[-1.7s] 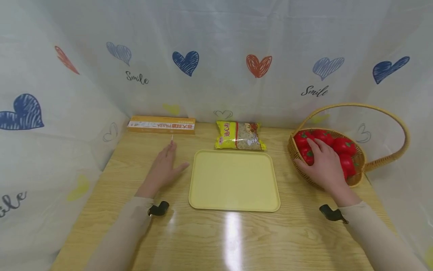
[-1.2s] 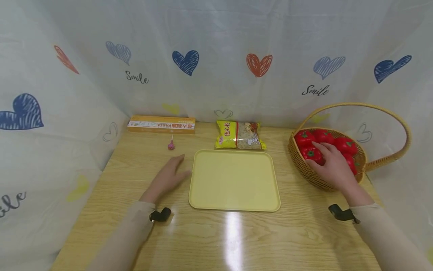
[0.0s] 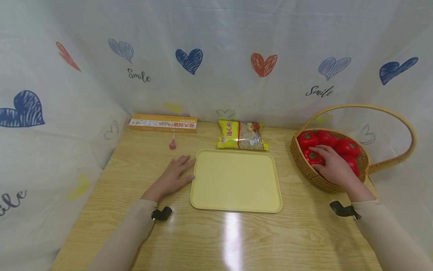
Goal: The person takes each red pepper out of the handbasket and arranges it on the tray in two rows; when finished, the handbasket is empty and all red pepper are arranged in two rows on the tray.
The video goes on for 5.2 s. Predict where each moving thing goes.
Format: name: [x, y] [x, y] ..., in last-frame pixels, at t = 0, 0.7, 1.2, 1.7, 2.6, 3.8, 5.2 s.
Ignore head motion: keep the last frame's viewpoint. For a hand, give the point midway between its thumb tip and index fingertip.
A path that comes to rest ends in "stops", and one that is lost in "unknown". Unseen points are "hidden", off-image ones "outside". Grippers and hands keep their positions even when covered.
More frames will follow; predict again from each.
red bell pepper: [314, 157] [314, 158] [317, 156] [317, 156] [319, 155] [321, 153] [283, 160]
right hand: [311, 158] [311, 158] [315, 156] [314, 156] [316, 155] [320, 151] [281, 160]

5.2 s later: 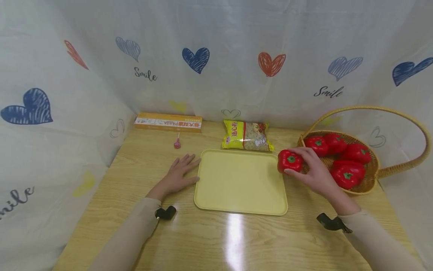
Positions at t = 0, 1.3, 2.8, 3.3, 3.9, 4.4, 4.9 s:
red bell pepper: [290, 162] [248, 160] [219, 152] [214, 153] stops
right hand: [287, 162] [243, 160] [215, 151] [210, 152] [208, 151] [209, 151] [215, 151]

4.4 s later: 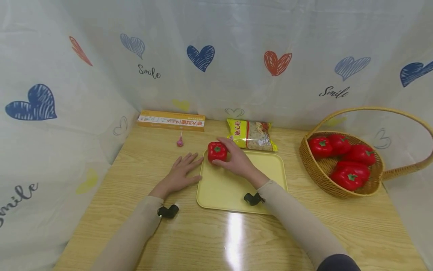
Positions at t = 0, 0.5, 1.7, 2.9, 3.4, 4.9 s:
right hand: [212, 150] [218, 150] [243, 158] [277, 165] [298, 165] [345, 171]

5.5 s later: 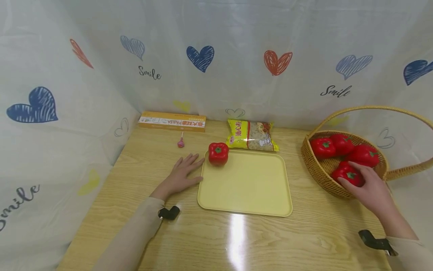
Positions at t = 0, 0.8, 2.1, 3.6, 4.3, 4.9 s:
red bell pepper: [347, 176] [340, 171] [343, 168] [317, 171] [294, 171] [275, 168]
right hand: [345, 172] [337, 167] [342, 162] [315, 168] [291, 169] [271, 166]

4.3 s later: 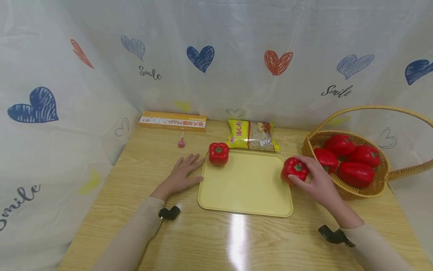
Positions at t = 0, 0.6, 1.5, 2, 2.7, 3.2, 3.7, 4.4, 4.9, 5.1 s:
red bell pepper: [295, 171] [275, 168] [255, 159] [250, 156] stops
right hand: [292, 169] [271, 166] [249, 157] [244, 153] [245, 152] [247, 152] [252, 154] [262, 157] [276, 159] [283, 160]

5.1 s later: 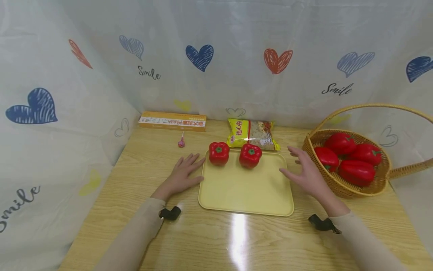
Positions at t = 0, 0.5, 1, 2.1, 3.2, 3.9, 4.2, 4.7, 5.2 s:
right hand: [284, 159] [302, 160] [323, 160] [358, 165] [356, 174] [356, 170] [354, 167] [350, 166] [349, 166]

